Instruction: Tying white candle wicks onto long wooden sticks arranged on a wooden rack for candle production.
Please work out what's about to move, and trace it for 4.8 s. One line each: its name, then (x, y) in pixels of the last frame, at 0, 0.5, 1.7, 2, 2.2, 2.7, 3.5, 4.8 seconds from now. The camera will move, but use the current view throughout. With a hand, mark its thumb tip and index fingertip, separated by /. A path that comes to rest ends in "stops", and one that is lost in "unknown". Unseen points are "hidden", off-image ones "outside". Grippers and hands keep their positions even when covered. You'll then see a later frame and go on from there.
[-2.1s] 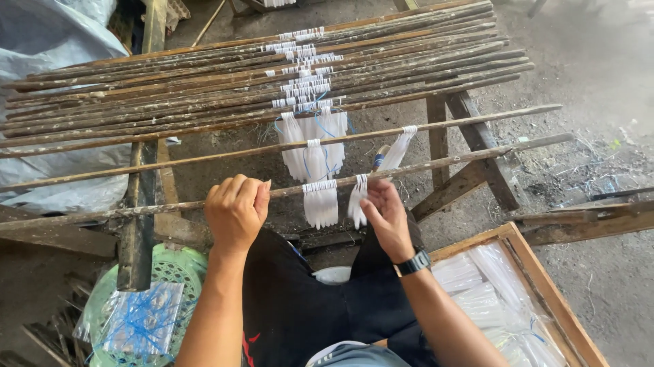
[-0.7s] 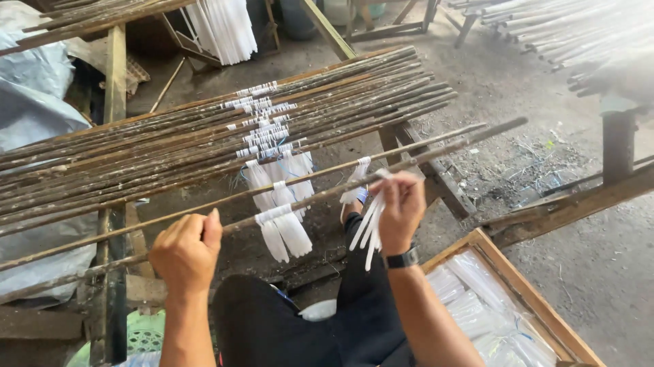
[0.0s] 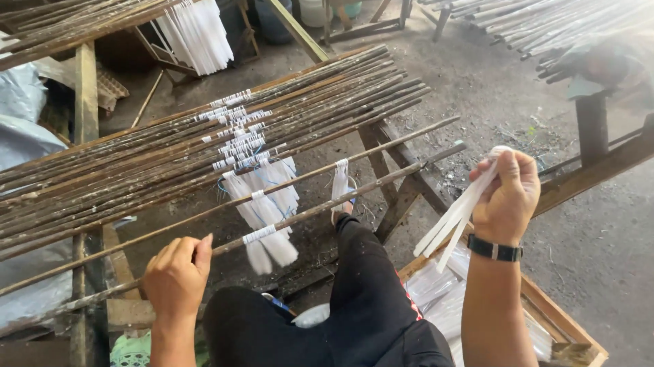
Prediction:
thick wax-speckled wooden stick: (227, 248) (243, 240) (243, 240) (243, 240) (243, 240) (243, 240) (243, 240) (245, 245)
thin brown wooden stick: (220, 207) (254, 193) (259, 193) (259, 193) (258, 193) (252, 191) (246, 152) (234, 207)
small bunch of white candles: (456, 212) (487, 193) (498, 168) (504, 165) (513, 166) (504, 161) (344, 152) (328, 196)
left hand: (207, 238)/(197, 259) (287, 188)/(283, 183) (267, 195)/(264, 189) (267, 194)/(264, 190) (270, 196)/(264, 191) (264, 192)/(256, 186) (250, 149)/(240, 152) (272, 190)/(266, 186)
right hand: (509, 152)/(507, 158) (517, 130)/(517, 132) (529, 102)/(527, 106) (529, 108)/(534, 113) (531, 103)/(539, 108) (570, 85)/(578, 92) (342, 112)/(333, 108) (344, 190)/(347, 183)

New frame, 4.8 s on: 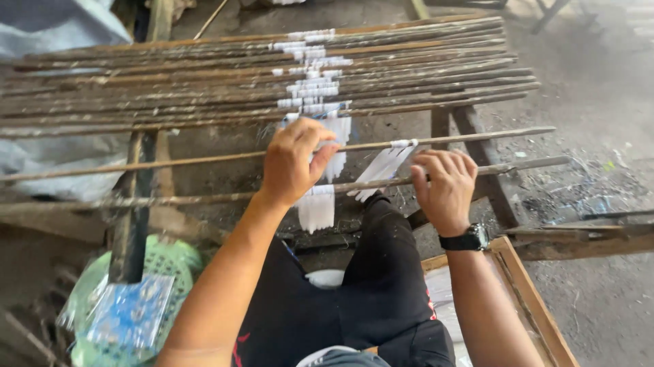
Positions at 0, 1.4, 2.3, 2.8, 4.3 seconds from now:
thick wax-speckled wooden stick: (286, 193) (273, 199) (274, 198) (273, 194) (277, 189)
thin brown wooden stick: (291, 152) (269, 155) stops
small bunch of white candles: hidden (336, 224) (351, 225) (362, 208) (362, 208)
left hand: (338, 145)/(333, 140) (265, 205)/(259, 197) (267, 204)/(262, 194) (268, 203)/(260, 192) (146, 335)/(149, 352)
right hand: (411, 168)/(414, 161) (327, 212)/(334, 206) (348, 208)/(350, 203) (369, 219)/(383, 205) (306, 196)/(311, 186)

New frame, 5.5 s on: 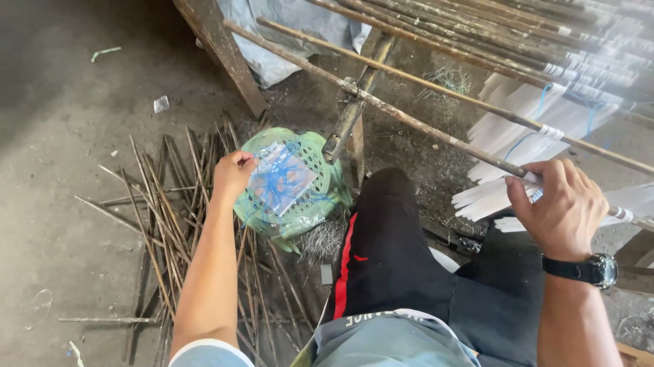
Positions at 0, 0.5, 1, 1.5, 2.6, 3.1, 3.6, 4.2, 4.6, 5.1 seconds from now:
thick wax-speckled wooden stick: (501, 164) (506, 165) (489, 160) (489, 160) (489, 160) (489, 160) (489, 160) (468, 144) (462, 142) (457, 141)
thick bunch of white candles: (488, 199) (488, 199) (488, 199) (488, 199) (488, 199) (488, 199) (488, 199) (478, 191) (492, 186) (482, 188)
short blue string: (255, 163) (250, 157) (411, 201) (520, 282) (553, 280) (550, 199) (511, 132) hidden hidden hidden
left hand: (255, 159)/(254, 159) (245, 147)/(244, 152) (398, 190)/(390, 196) (511, 286)/(505, 287) (549, 315)/(557, 271) (544, 190)/(531, 199) (502, 132)/(491, 133) (498, 133)/(486, 136) stops
right hand: (514, 179)/(531, 171) (518, 180)/(535, 174) (463, 263)/(448, 253) (560, 290)/(540, 276) (566, 298)/(547, 284) (587, 219)/(585, 209) (535, 166)/(537, 171) (534, 162)/(538, 178) (520, 163)/(543, 182) (530, 164)/(541, 168)

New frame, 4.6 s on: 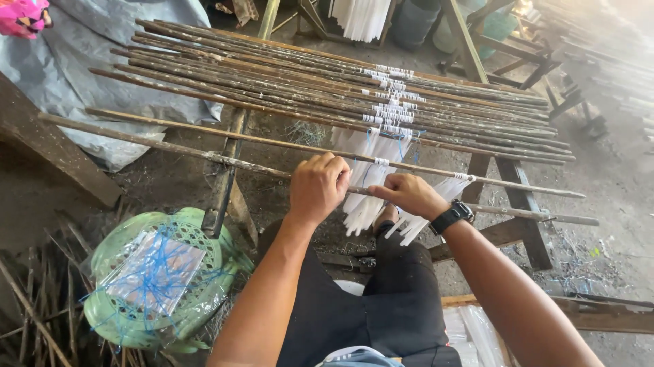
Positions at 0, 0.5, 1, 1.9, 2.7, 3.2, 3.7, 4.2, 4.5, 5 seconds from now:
thick bunch of white candles: (362, 211) (354, 215) (349, 215) (355, 208) (358, 216) stops
left hand: (347, 170)/(339, 178) (348, 172)/(339, 179) (346, 171)/(339, 176) (344, 168)/(339, 172) (346, 173)/(340, 174) (349, 171)/(342, 171) (348, 172)/(343, 171) (369, 190)/(370, 192) (377, 193)/(378, 196) (371, 190)/(373, 196)
right hand: (371, 189)/(390, 199) (378, 188)/(386, 189) (381, 185)/(390, 187) (384, 185)/(394, 186) (390, 193)/(394, 192) (392, 189)/(399, 186) (391, 189)/(401, 196) stops

